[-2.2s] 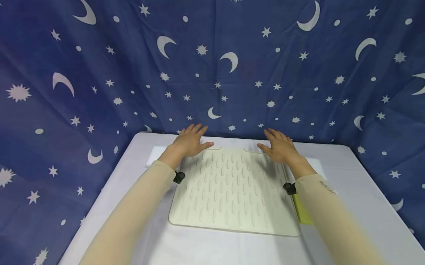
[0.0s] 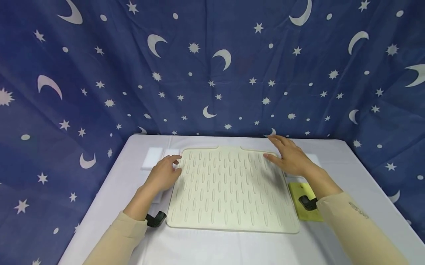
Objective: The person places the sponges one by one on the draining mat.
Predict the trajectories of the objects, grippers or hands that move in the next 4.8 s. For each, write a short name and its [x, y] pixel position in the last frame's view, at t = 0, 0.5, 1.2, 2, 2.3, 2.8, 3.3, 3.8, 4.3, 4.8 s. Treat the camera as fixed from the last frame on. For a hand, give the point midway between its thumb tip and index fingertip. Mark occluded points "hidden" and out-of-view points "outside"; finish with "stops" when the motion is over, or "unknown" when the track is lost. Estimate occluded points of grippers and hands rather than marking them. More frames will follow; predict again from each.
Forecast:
left hand: [180, 162] [178, 169] [175, 178] stops
right hand: [266, 145] [269, 148] [271, 151] [277, 154] [280, 155] [286, 157] [290, 163] [288, 165] stops

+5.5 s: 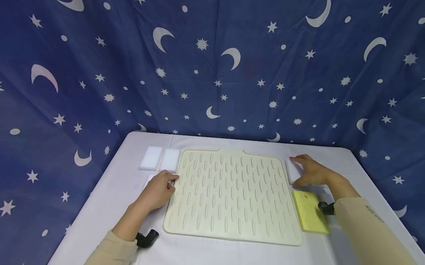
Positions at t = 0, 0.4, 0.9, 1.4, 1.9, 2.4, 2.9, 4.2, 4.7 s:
white rectangular sponge: [296, 172] [295, 172] [295, 171] [293, 169] [289, 168] [284, 168] [280, 168] [272, 169] [272, 170]
right hand: [290, 171] [289, 171] [288, 169] [285, 168] [281, 168] [277, 168] [274, 168] [266, 169] [265, 169]

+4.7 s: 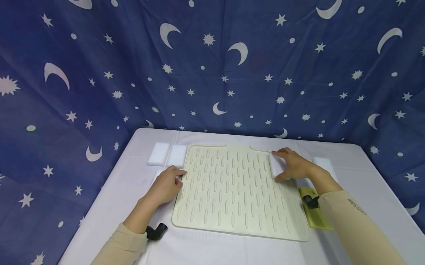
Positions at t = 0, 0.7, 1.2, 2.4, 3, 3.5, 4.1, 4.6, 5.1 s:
right hand: [272, 165] [272, 164] [277, 164] [293, 163] [302, 164] [306, 164] [311, 166] [317, 168] [318, 169]

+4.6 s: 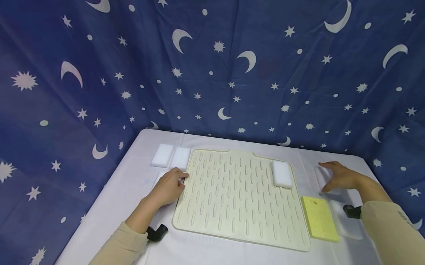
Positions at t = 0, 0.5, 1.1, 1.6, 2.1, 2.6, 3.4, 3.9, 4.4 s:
white rectangular sponge: [327, 178] [327, 178] [327, 178] [327, 179] [326, 178] [322, 176] [315, 180] [311, 184] [307, 188]
right hand: [319, 178] [321, 179] [320, 180] [320, 179] [319, 177] [313, 176] [306, 180] [302, 183] [299, 187]

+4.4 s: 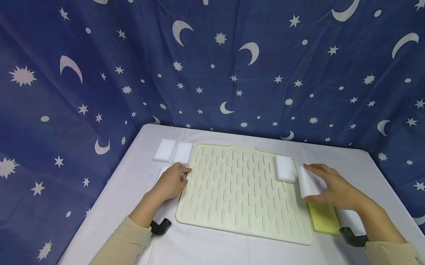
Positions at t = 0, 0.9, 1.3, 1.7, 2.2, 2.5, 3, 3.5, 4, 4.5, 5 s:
white rectangular sponge: [311, 183] [303, 190] [300, 194] [296, 199] [293, 202] stops
right hand: [303, 182] [296, 189] [292, 195] [288, 198] [285, 201] [284, 201] [283, 202] [282, 202] [283, 202] [286, 199] [296, 200]

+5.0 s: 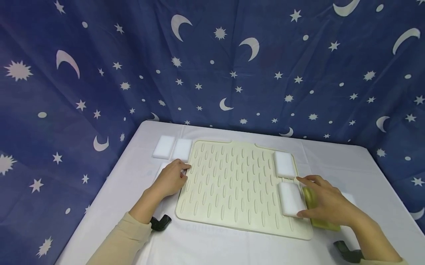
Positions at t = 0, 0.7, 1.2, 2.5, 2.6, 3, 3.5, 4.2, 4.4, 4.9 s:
yellow sponge: [321, 208] [321, 208] [321, 208] [321, 207] [321, 207] [321, 206] [322, 204] [325, 201] [324, 200] [317, 197]
right hand: [295, 196] [304, 200] [310, 203] [310, 209] [310, 209] [311, 209] [310, 207] [313, 203] [312, 202] [307, 198]

